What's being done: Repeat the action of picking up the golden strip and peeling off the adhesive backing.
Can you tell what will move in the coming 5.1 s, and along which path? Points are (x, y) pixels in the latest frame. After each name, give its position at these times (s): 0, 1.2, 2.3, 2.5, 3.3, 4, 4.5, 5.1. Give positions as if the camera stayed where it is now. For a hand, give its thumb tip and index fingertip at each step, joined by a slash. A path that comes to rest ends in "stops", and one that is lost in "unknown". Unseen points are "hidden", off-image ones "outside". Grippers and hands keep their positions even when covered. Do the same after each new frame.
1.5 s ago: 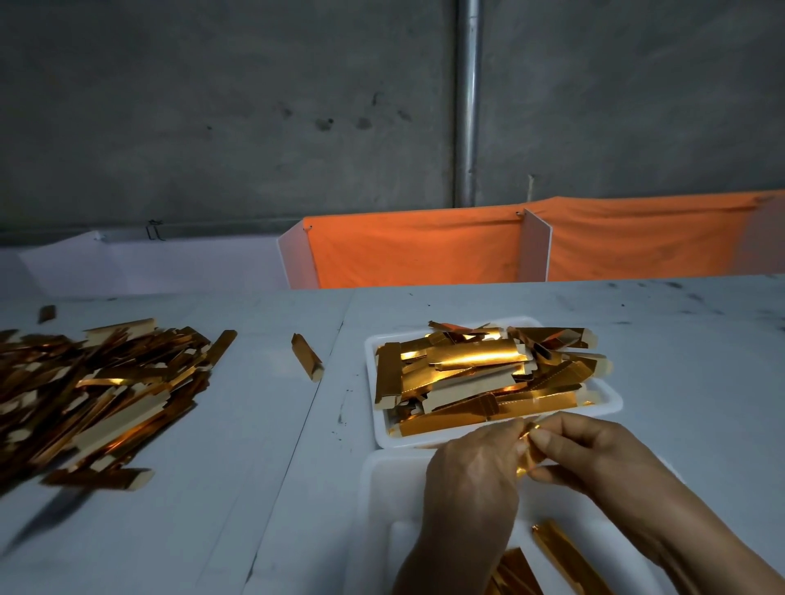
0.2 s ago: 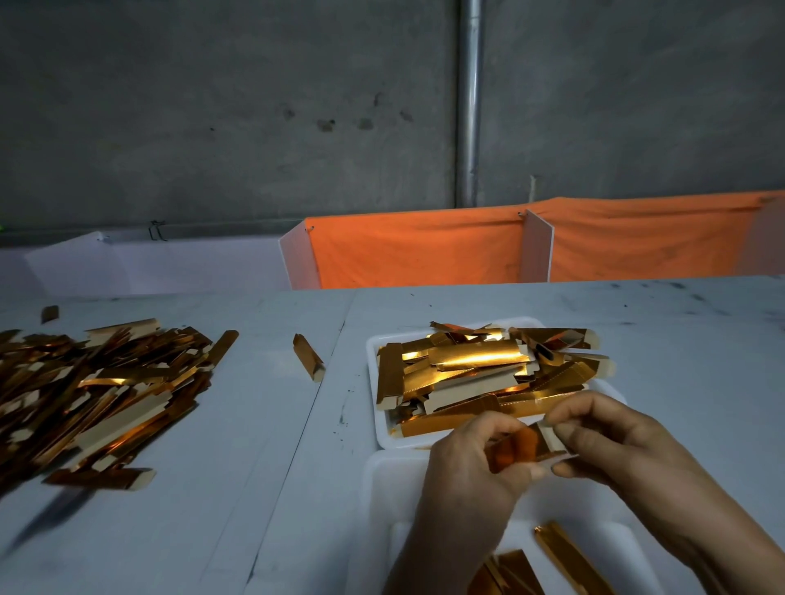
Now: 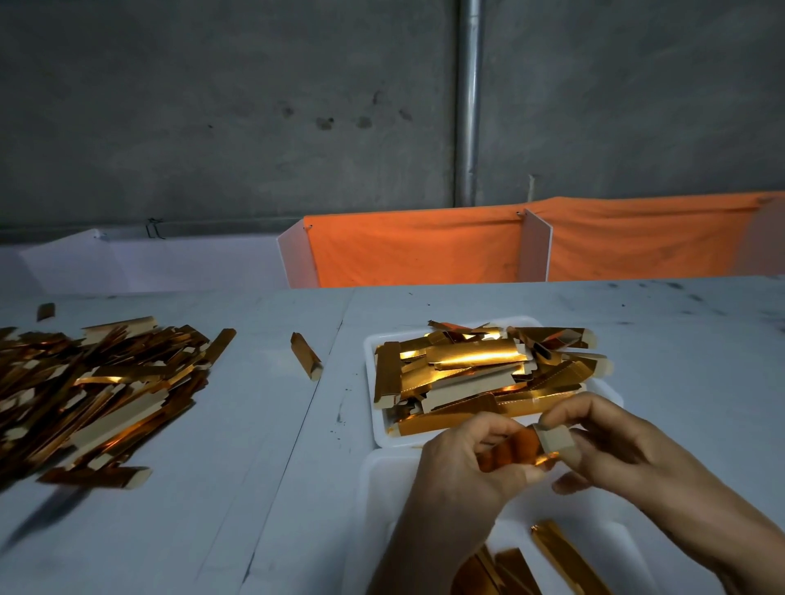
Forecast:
golden strip: (515, 448) (510, 465) (499, 469) (502, 468) (526, 454) (547, 413) (507, 420) (539, 436)
left hand: (552, 465)/(545, 435) (547, 479)/(543, 438) (541, 483)/(535, 433) (540, 480)/(534, 425) (546, 478)/(546, 434) (544, 433)/(544, 406) (514, 427)/(509, 384) (547, 440)/(534, 384)
right hand: (556, 453)/(537, 434) (531, 458)/(530, 455) (537, 460)/(531, 454) (538, 458)/(530, 450) (541, 426)/(524, 453) (544, 443)/(534, 422) (527, 460)/(525, 449) (573, 395)/(556, 393)

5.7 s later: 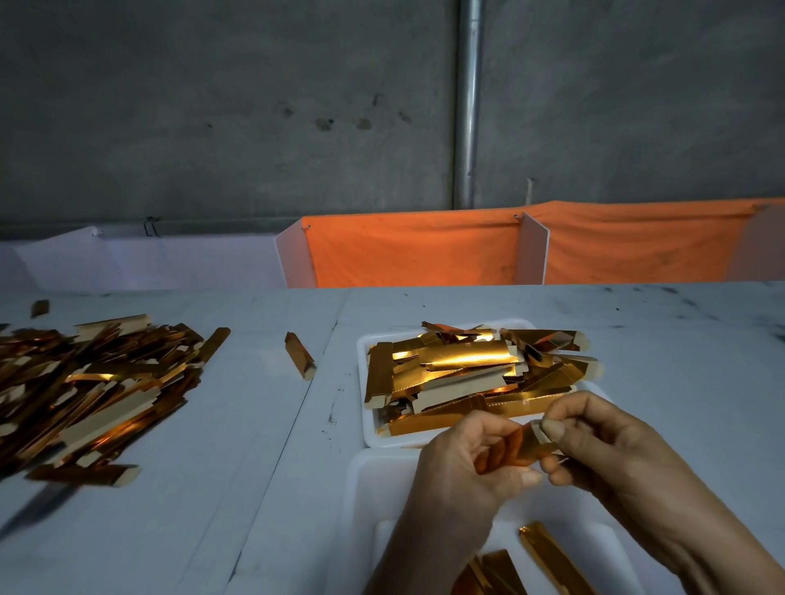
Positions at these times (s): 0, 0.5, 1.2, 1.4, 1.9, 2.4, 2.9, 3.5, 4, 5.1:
golden strip: (513, 448) (506, 451) (514, 463) (513, 464) (508, 468) (511, 468) (523, 460) (532, 459) (499, 546) (499, 546)
left hand: (542, 476)/(530, 433) (538, 475)/(530, 434) (540, 464)/(542, 419) (542, 468)/(547, 422) (546, 476)/(543, 448) (541, 473)/(551, 452) (539, 472)/(555, 456) (531, 461)/(534, 441) (444, 402)/(446, 396) (492, 481)/(492, 450)
right hand: (547, 435)/(540, 435) (538, 446)/(529, 436) (550, 434)/(524, 448) (552, 436)/(533, 439) (538, 465)/(531, 453) (534, 459)/(532, 451) (544, 440)/(537, 448) (527, 432)/(524, 442) (565, 545)/(574, 541) (513, 503)/(502, 504)

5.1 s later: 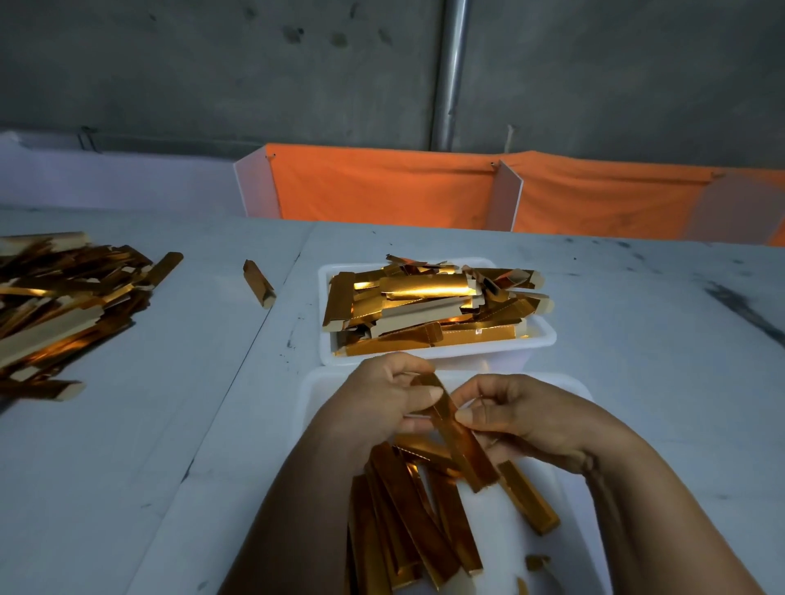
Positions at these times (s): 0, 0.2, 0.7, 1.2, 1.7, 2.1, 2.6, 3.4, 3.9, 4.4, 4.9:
golden strip: (457, 432) (431, 453) (449, 411) (469, 365) (468, 465) stops
golden strip with end flaps: hidden hidden hidden (462, 418) (458, 370) (447, 356) (454, 379) (459, 369) (462, 359) (454, 381) (455, 376)
left hand: (438, 394)/(441, 368) (432, 413)/(431, 380) (412, 374)/(415, 370) (441, 343)/(441, 325) (445, 354)/(443, 343) (456, 356)/(447, 347) (461, 351)/(468, 338) (471, 371)/(473, 312) (469, 364)/(459, 311) (448, 340)/(476, 363) (445, 349)/(471, 362)
right hand: (454, 412)/(445, 414) (446, 448)/(459, 467) (387, 519)/(401, 473) (464, 383)/(451, 379) (484, 320)/(438, 344) (460, 367)/(442, 353) (489, 329)/(463, 359) (486, 352)/(479, 359) (499, 341)/(485, 349) (485, 341)/(472, 320) (480, 354)/(483, 345)

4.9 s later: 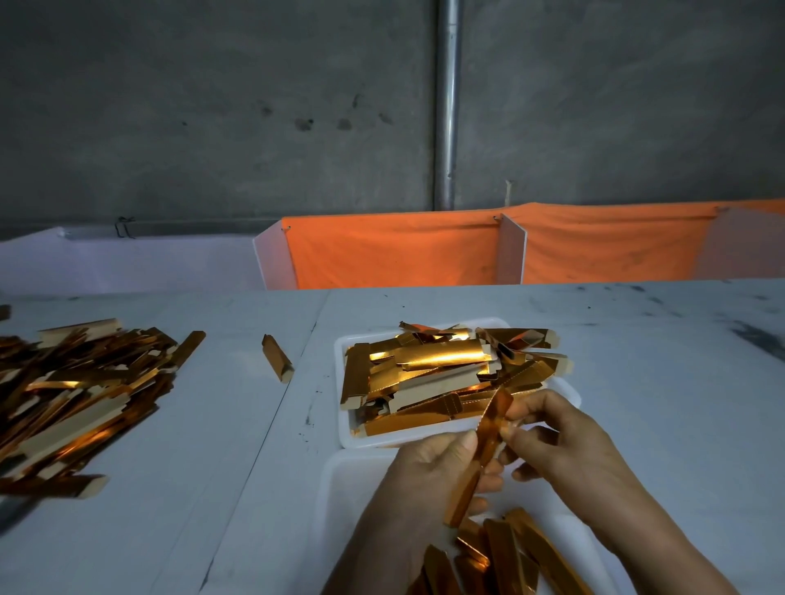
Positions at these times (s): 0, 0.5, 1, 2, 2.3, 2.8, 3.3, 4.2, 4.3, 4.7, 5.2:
golden strip with end flaps: (478, 456) (486, 441) (487, 443) (474, 484) (474, 495) (496, 464) (495, 442) (494, 460) (492, 451) (486, 447) (471, 448)
left hand: (466, 428)/(494, 441) (468, 426)/(490, 434) (465, 430)/(482, 425) (476, 467)/(495, 476) (487, 479)/(494, 478) (533, 489)/(507, 403) (500, 444)/(500, 405) (498, 460)/(502, 408) (505, 465)/(498, 401) (501, 458)/(488, 397) (488, 464)/(485, 410)
right hand: (502, 430)/(504, 421) (510, 426)/(506, 422) (510, 406)/(497, 425) (507, 418)/(479, 454) (500, 427)/(474, 462) (523, 405)/(502, 448) (528, 424)/(510, 438) (518, 420)/(512, 450) (517, 420)/(506, 444) (521, 429)/(507, 424) (515, 422)/(502, 431)

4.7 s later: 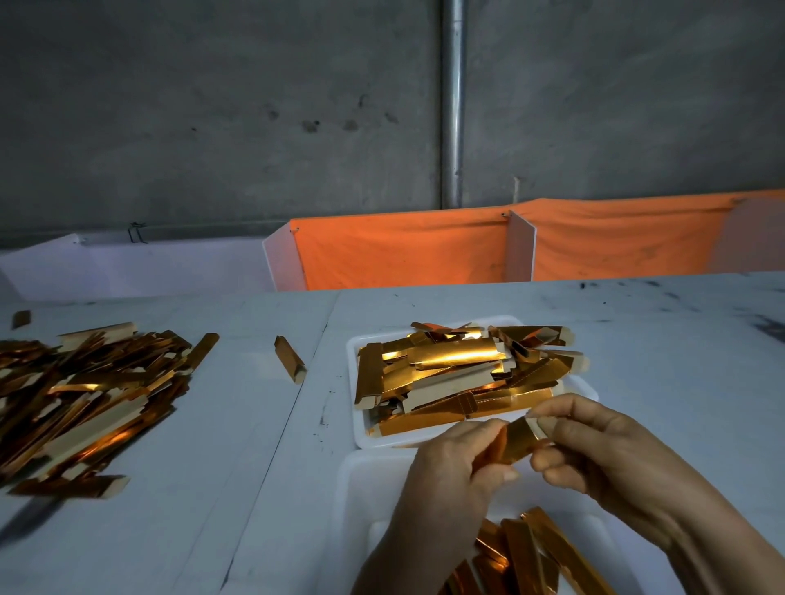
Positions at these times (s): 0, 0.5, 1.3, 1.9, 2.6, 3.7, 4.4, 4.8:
golden strip with end flaps: (503, 447) (489, 447) (489, 458) (486, 457) (481, 460) (489, 455) (467, 430) (468, 456)
left hand: (519, 457)/(504, 396) (506, 464)/(501, 409) (512, 471)/(511, 412) (507, 468)/(507, 410) (504, 472)/(514, 434) (513, 474)/(513, 425) (485, 429)/(456, 405) (472, 443)/(474, 426)
right hand: (539, 428)/(524, 423) (533, 421)/(519, 430) (526, 443)/(521, 447) (520, 445)/(511, 439) (520, 452)/(511, 442) (533, 450)/(490, 453) (467, 505)/(491, 471) (516, 404)/(497, 408)

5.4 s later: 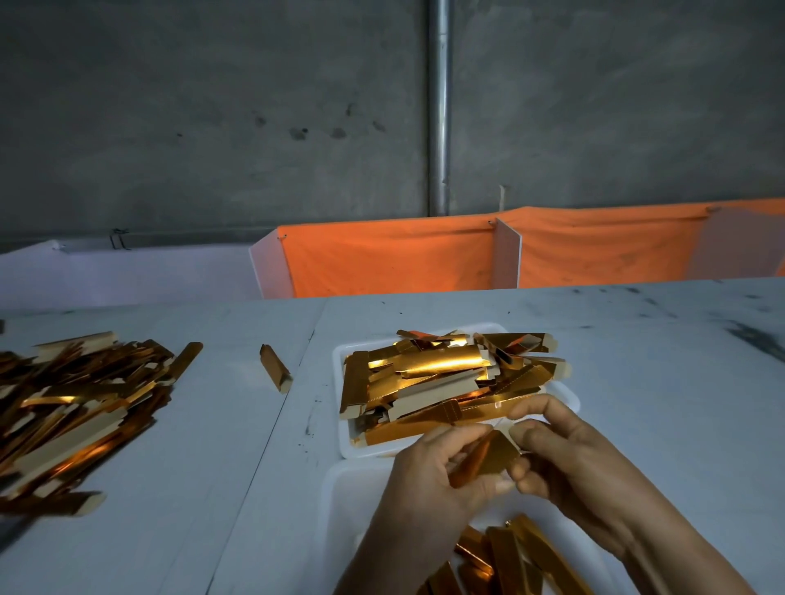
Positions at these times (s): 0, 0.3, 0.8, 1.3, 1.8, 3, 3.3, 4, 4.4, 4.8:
golden strip with end flaps: (478, 460) (469, 451) (473, 447) (471, 463) (474, 461) (466, 474) (464, 467) (461, 474) (460, 474) (466, 477)
left hand: (517, 470)/(505, 417) (487, 445)/(478, 388) (480, 438)/(488, 404) (463, 428)/(475, 422) (489, 453)/(486, 405) (482, 486)/(484, 433) (478, 481)/(482, 432) (476, 486)/(484, 440) (473, 483)/(481, 436) (474, 479)/(485, 433)
right hand: (507, 430)/(498, 417) (489, 434)/(478, 448) (481, 442)/(471, 451) (476, 444)/(473, 457) (494, 422)/(480, 450) (499, 471)/(497, 468) (500, 434)/(479, 444) (492, 462)/(485, 457) stops

